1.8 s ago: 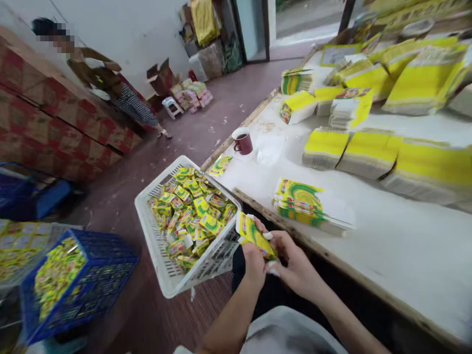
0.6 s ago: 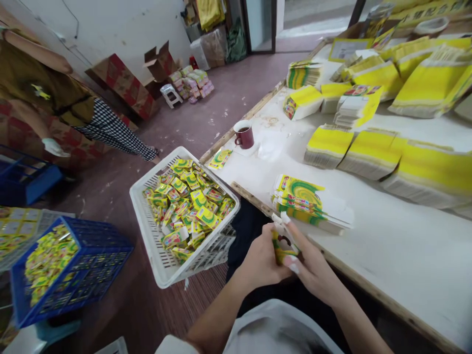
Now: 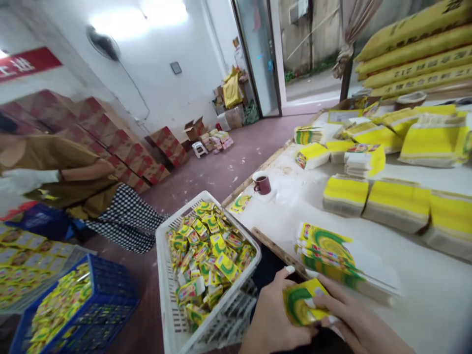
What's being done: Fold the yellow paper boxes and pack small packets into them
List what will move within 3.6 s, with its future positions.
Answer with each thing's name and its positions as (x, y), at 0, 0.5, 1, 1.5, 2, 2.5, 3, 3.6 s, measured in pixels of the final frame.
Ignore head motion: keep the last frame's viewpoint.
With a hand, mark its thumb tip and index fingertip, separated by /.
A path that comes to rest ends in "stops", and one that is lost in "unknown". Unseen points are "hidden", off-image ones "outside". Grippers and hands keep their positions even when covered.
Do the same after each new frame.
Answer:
yellow and green paper box: (306, 302) (238, 250) hidden hidden hidden hidden hidden hidden
yellow and green paper box: hidden hidden hidden (327, 242) (324, 241) (327, 242) (286, 284) (295, 284)
left hand: (320, 334)/(299, 273) (250, 265)/(231, 249) (269, 274)/(254, 252) (292, 286)/(284, 268) (292, 284)/(286, 267) (312, 306)/(305, 284) (280, 280)/(295, 273) (286, 289)/(290, 280)

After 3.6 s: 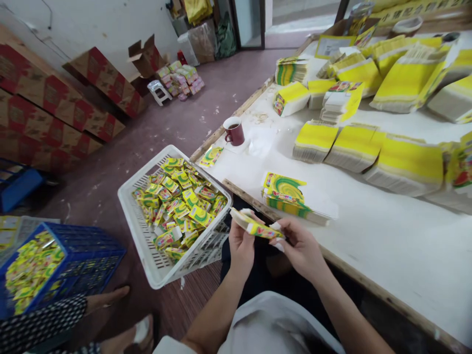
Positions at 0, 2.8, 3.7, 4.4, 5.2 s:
yellow and green paper box: hidden (284, 189) (282, 188) (237, 226) (262, 238)
left hand: (247, 232)/(253, 223) (249, 234)/(244, 213) (272, 226)/(272, 205) (226, 224)/(246, 223) (241, 259)/(244, 208)

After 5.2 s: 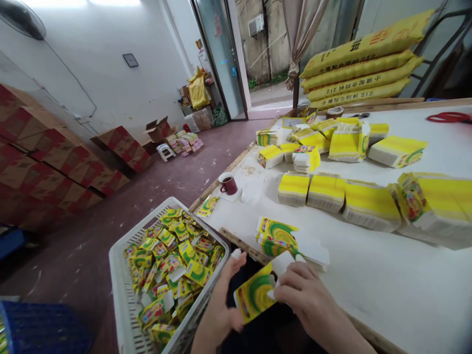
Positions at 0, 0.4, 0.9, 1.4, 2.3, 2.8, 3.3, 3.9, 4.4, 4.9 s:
yellow and green paper box: (261, 290) (282, 298) (274, 296) (273, 291) hidden hidden hidden hidden hidden hidden
yellow and green paper box: hidden hidden hidden hidden (285, 233) (242, 286) (266, 292) (290, 297) (289, 302) (276, 290)
left hand: (240, 315)/(241, 257) (289, 318)/(275, 273) (274, 303)/(262, 268) (278, 316)/(268, 281) (248, 274)/(248, 264) (222, 293)/(246, 278) (260, 330)/(253, 264) (303, 332)/(281, 285) (300, 329)/(280, 282) (283, 316)/(268, 275)
right hand: (281, 291)/(273, 302) (278, 282)/(277, 256) (282, 293)/(262, 270) (286, 309)/(273, 297) (295, 251)/(299, 243) (260, 312)/(259, 283) (291, 301)/(278, 309) (280, 286)/(293, 256) (282, 288)/(278, 267) (284, 300)/(268, 275)

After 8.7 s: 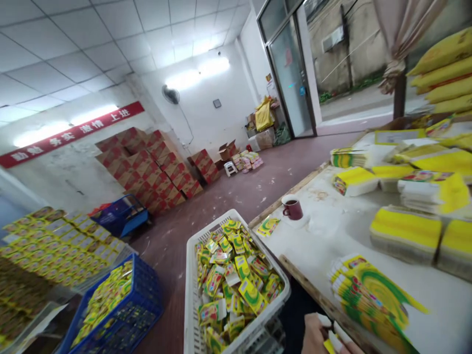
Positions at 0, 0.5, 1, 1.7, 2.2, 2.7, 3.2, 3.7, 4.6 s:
yellow and green paper box: hidden (343, 353) (332, 353) hidden hidden hidden hidden hidden hidden
yellow and green paper box: hidden hidden hidden (374, 278) (373, 280) (303, 319) (320, 329) (341, 353) outside

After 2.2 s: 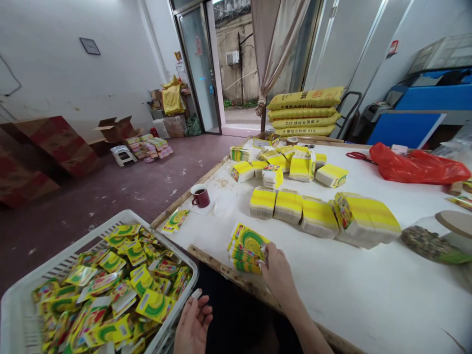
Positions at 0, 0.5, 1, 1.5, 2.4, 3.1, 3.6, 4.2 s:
yellow and green paper box: (252, 241) (208, 304) (221, 301) (235, 310) (239, 322) (236, 311) (236, 313) hidden
left hand: (198, 297)/(198, 293) (193, 308)/(212, 289) (210, 299)/(208, 294) (248, 341)/(240, 294) (251, 335)/(237, 298) (244, 324)/(238, 296) (239, 333)/(240, 298) (203, 293)/(204, 291)
right hand: (266, 260)/(263, 252) (233, 344)/(234, 328) (251, 306)/(239, 299) (240, 316)/(229, 301) (239, 308)/(230, 282) (256, 315)/(239, 309) (250, 329)/(240, 309) (262, 258)/(260, 250)

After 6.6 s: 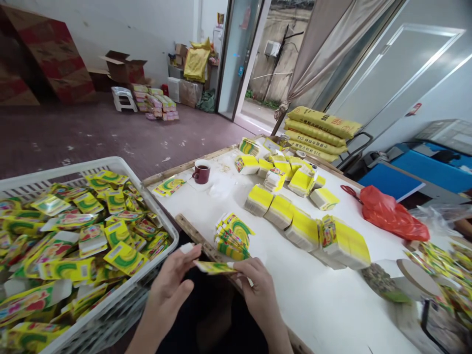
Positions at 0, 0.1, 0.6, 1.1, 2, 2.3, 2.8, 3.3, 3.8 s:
yellow and green paper box: (217, 266) (214, 279) (222, 285) (209, 292) (212, 290) (217, 283) hidden hidden hidden
yellow and green paper box: hidden hidden hidden hidden hidden hidden (238, 228) (239, 228) (184, 274)
left hand: (190, 279)/(191, 250) (204, 306)/(190, 245) (220, 302)/(220, 266) (215, 291)/(211, 263) (203, 310)/(215, 275) (215, 300)/(212, 267) (200, 265)/(198, 261) (199, 269)/(199, 266) (178, 268)/(197, 262)
right hand: (236, 271)/(227, 271) (233, 273)/(220, 276) (224, 268)/(217, 256) (217, 300)/(207, 271) (230, 299)/(219, 291) (225, 293)/(234, 255) (247, 248)/(242, 241) (246, 248)/(248, 241) (201, 309)/(206, 293)

